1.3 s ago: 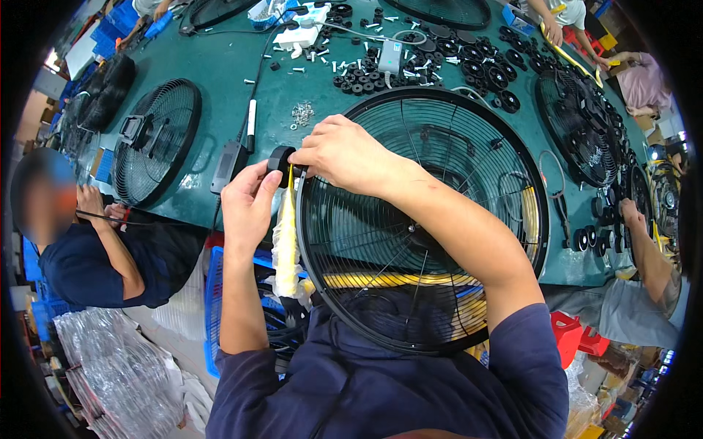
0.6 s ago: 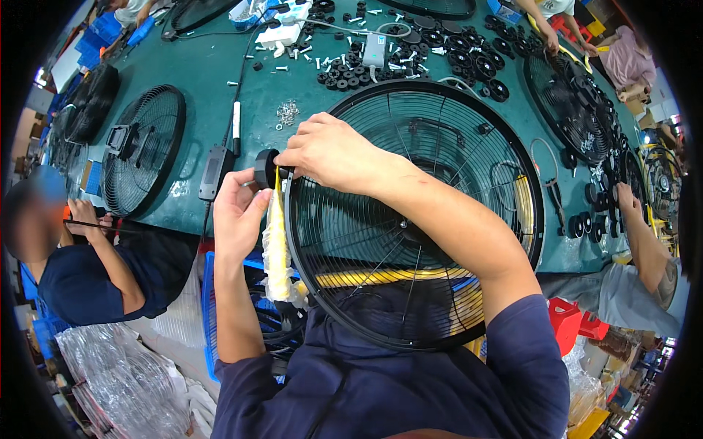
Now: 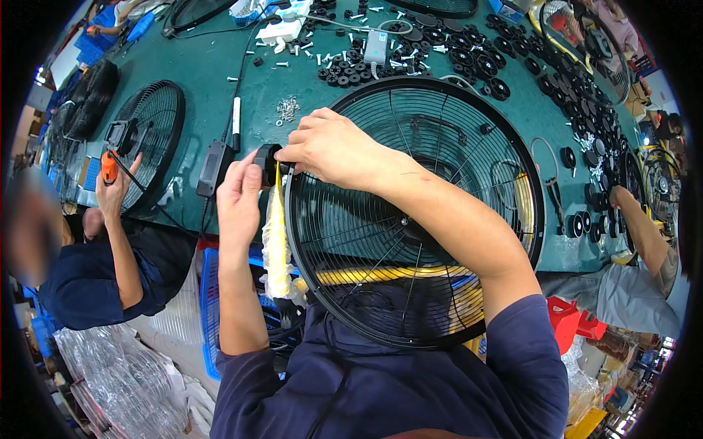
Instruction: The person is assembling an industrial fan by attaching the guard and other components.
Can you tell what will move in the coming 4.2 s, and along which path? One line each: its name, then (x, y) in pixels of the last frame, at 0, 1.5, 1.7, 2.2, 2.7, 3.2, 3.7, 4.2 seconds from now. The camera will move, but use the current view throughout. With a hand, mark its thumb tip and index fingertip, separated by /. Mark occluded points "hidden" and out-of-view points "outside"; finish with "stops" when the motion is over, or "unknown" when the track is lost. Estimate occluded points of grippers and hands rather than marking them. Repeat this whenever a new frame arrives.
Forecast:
black wire fan guard: (413, 214) (413, 213) (415, 213) (415, 213) (418, 212) (415, 212) (417, 211) (433, 211)
yellow tubular fan stand: (379, 273) (376, 275) (376, 274) (376, 274) (376, 272) (376, 274) (374, 271) (387, 259)
black round plastic knob: (267, 164) (267, 165) (271, 165) (272, 164) (273, 163) (267, 167) (283, 153) (283, 153)
left hand: (260, 167)/(259, 151) (246, 158)/(254, 140) (254, 159)/(267, 145) (274, 176)/(276, 145) (263, 165)/(270, 145) (259, 168)/(266, 158) (289, 69)/(286, 55) (294, 69)/(297, 69)
right hand: (301, 172)/(286, 158) (299, 175)/(285, 162) (301, 173)/(288, 162) (301, 172)/(290, 162) (302, 173)/(291, 162) (298, 172)/(287, 163) (303, 173)/(288, 162) (344, 74)/(341, 61)

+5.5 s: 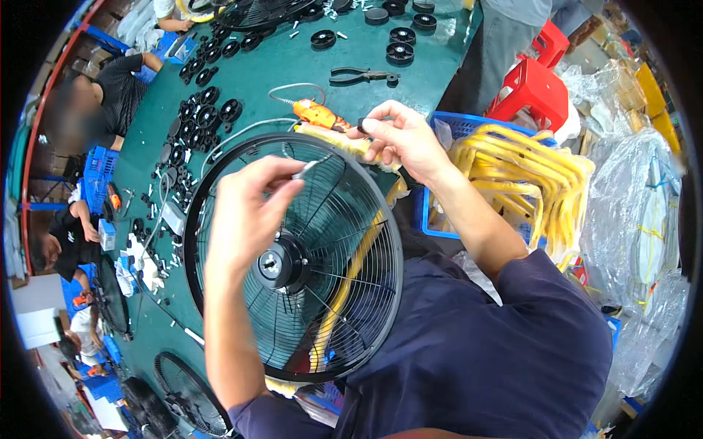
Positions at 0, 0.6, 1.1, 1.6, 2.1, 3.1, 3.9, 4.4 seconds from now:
yellow tubular fan stand: (347, 282) (347, 282) (347, 282) (347, 282) (347, 282) (374, 193) (379, 207) (391, 199)
small silver bolt: (304, 169) (331, 173) (336, 170) (349, 159) hidden hidden hidden hidden
small black spacer ring: (364, 125) (346, 145) (349, 154) (354, 156) (349, 156) (343, 154) (344, 178) (354, 185)
left hand: (296, 186)/(296, 169) (332, 178)/(329, 171) (337, 176)/(324, 158) (347, 173)/(334, 144) (347, 172)/(332, 146) (336, 169)/(329, 145) (329, 192)/(327, 168) (333, 200)/(334, 175)
right hand: (369, 122)/(368, 123) (349, 150)/(350, 144) (356, 153)/(341, 141) (368, 155)/(352, 149) (359, 156)/(342, 149) (393, 198)/(398, 190) (368, 190)/(339, 159) (372, 189)/(340, 159)

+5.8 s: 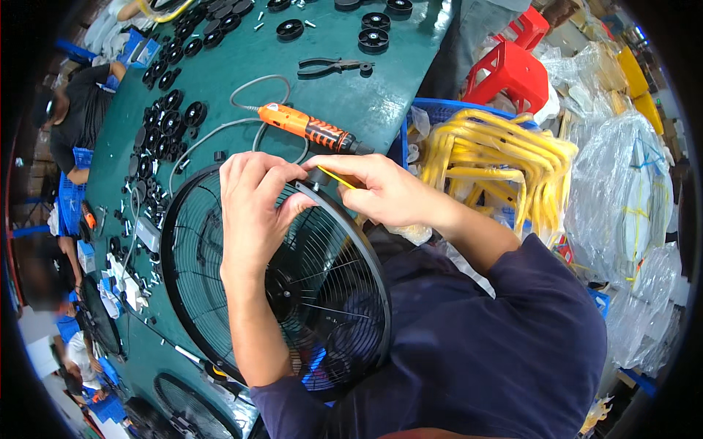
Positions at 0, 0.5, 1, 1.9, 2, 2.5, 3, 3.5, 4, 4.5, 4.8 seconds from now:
black wire fan guard: (278, 281) (280, 279) (279, 280) (274, 283) (273, 282) (266, 305) (274, 304) (271, 297) (267, 302) (269, 298) (275, 294)
yellow tubular fan stand: (368, 200) (369, 203) (380, 208) (384, 214) (384, 208) (372, 204) (364, 223) stops
black round plastic knob: (194, 113) (194, 113) (194, 113) (194, 113) (194, 113) (194, 113) (194, 113) (198, 117) (325, 155) (332, 175) (317, 188)
small black spacer ring: (319, 178) (320, 181) (325, 184) (319, 183) (327, 183) (315, 207) hidden hidden hidden (309, 206) (309, 206)
left hand: (322, 202)/(299, 173) (323, 202)/(301, 169) (324, 202)/(302, 172) (322, 194)/(301, 169) (329, 192)/(307, 167) (320, 212)/(294, 189) (331, 214)/(299, 191) (326, 201)/(292, 178) (322, 214)/(293, 189) (316, 221)/(287, 191) (311, 220)/(282, 190)
right hand: (350, 194)/(314, 162) (346, 198)/(320, 169) (337, 197)/(328, 177) (336, 177)/(312, 167) (344, 174)/(318, 163) (339, 189)/(313, 173) (200, 119)/(202, 97) (201, 130)/(201, 101) (345, 166)/(307, 131) (351, 194)/(310, 154) (341, 201)/(298, 167)

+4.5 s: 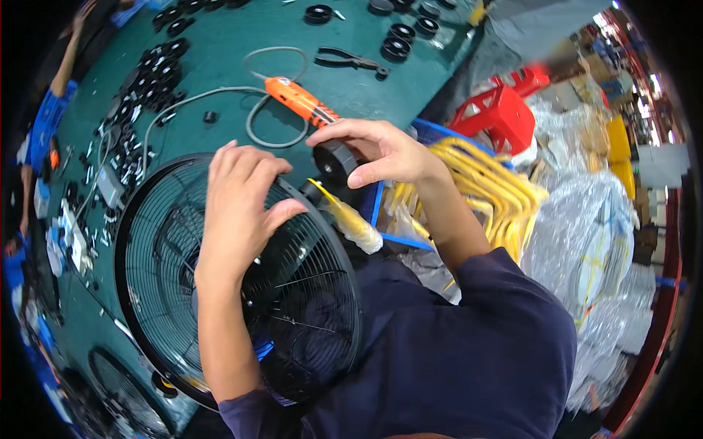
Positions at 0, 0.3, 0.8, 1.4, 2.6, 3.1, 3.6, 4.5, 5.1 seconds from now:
black round plastic knob: (334, 162) (318, 171) (321, 180) (321, 172) (315, 173) (308, 169) (313, 166) (320, 167) (321, 166)
left hand: (307, 207)/(282, 167) (300, 204)/(277, 166) (295, 204)/(279, 167) (306, 204)/(275, 165) (298, 204)/(278, 168) (291, 199)/(271, 171) (294, 198)/(270, 171) (302, 198)/(272, 168) (302, 199)/(275, 169)
right hand: (348, 187)/(316, 137) (340, 191)/(302, 145) (317, 146)/(303, 160) (325, 158)/(313, 158) (325, 172)/(300, 153) (327, 183)/(293, 149) (331, 180)/(319, 160) (340, 181)/(309, 145) (325, 135)/(307, 140)

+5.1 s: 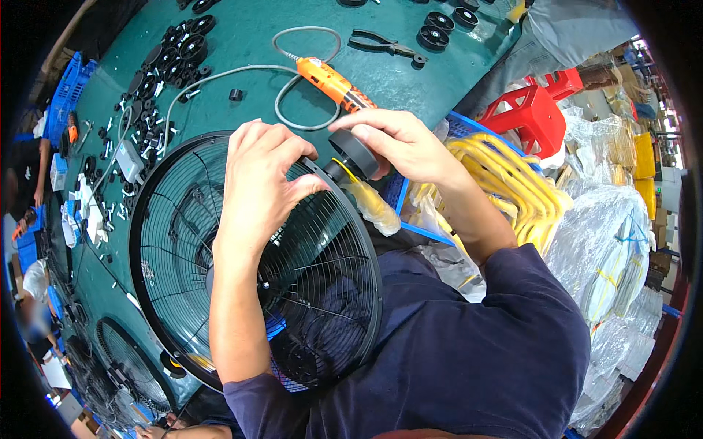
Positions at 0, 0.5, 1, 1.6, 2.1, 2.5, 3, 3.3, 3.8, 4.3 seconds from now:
black wire fan guard: (256, 263) (257, 260) (251, 274) (262, 256) (271, 243) (272, 211) (274, 212) (278, 225) (257, 258) (255, 262)
black round plastic knob: (354, 154) (360, 152) (364, 150) (370, 138) (366, 118) (362, 125) (371, 119) (386, 106) (376, 143) (367, 147)
left hand: (332, 186)/(305, 153) (336, 183)/(309, 149) (348, 181)/(313, 135) (355, 162)/(315, 126) (362, 150)/(319, 118) (368, 132)/(326, 96) (371, 132)/(328, 97) (374, 140)/(332, 111) (347, 163)/(309, 120) (341, 165)/(301, 124)
right hand: (360, 121)/(340, 125) (390, 110)/(360, 119) (375, 121)/(344, 108) (359, 123)/(354, 117) (344, 106)/(352, 113) (327, 109)/(311, 96) (321, 88)/(319, 91) (364, 93)/(357, 94) (346, 128)/(352, 132) (336, 129)/(348, 135)

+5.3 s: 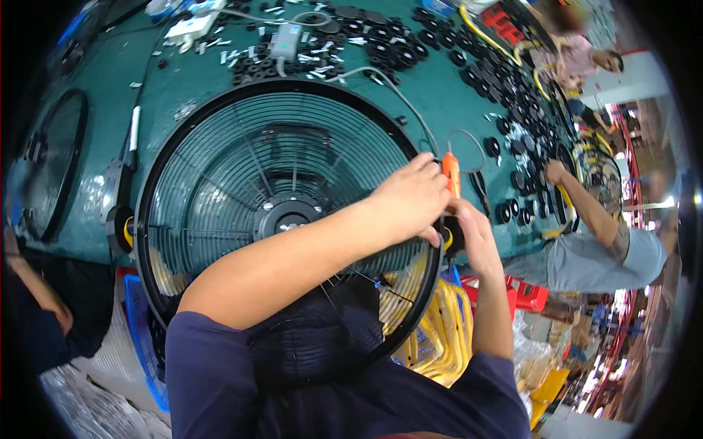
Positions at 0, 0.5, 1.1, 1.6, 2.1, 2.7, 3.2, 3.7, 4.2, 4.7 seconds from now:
black wire fan guard: (289, 228) (289, 228) (293, 224) (294, 225) (292, 225) (287, 227) (298, 225) (299, 224) (308, 228) (306, 222)
left hand: (434, 236)/(439, 194) (435, 238)/(440, 191) (440, 240)/(459, 186) (441, 238)/(462, 182) (440, 240)/(456, 189) stops
right hand: (464, 214)/(448, 213) (466, 210)/(451, 209) (479, 232)/(466, 210) (475, 224)/(463, 211) (472, 229)/(462, 214) (463, 223)/(452, 218) (460, 230)/(455, 222) (458, 231)/(454, 219) stops

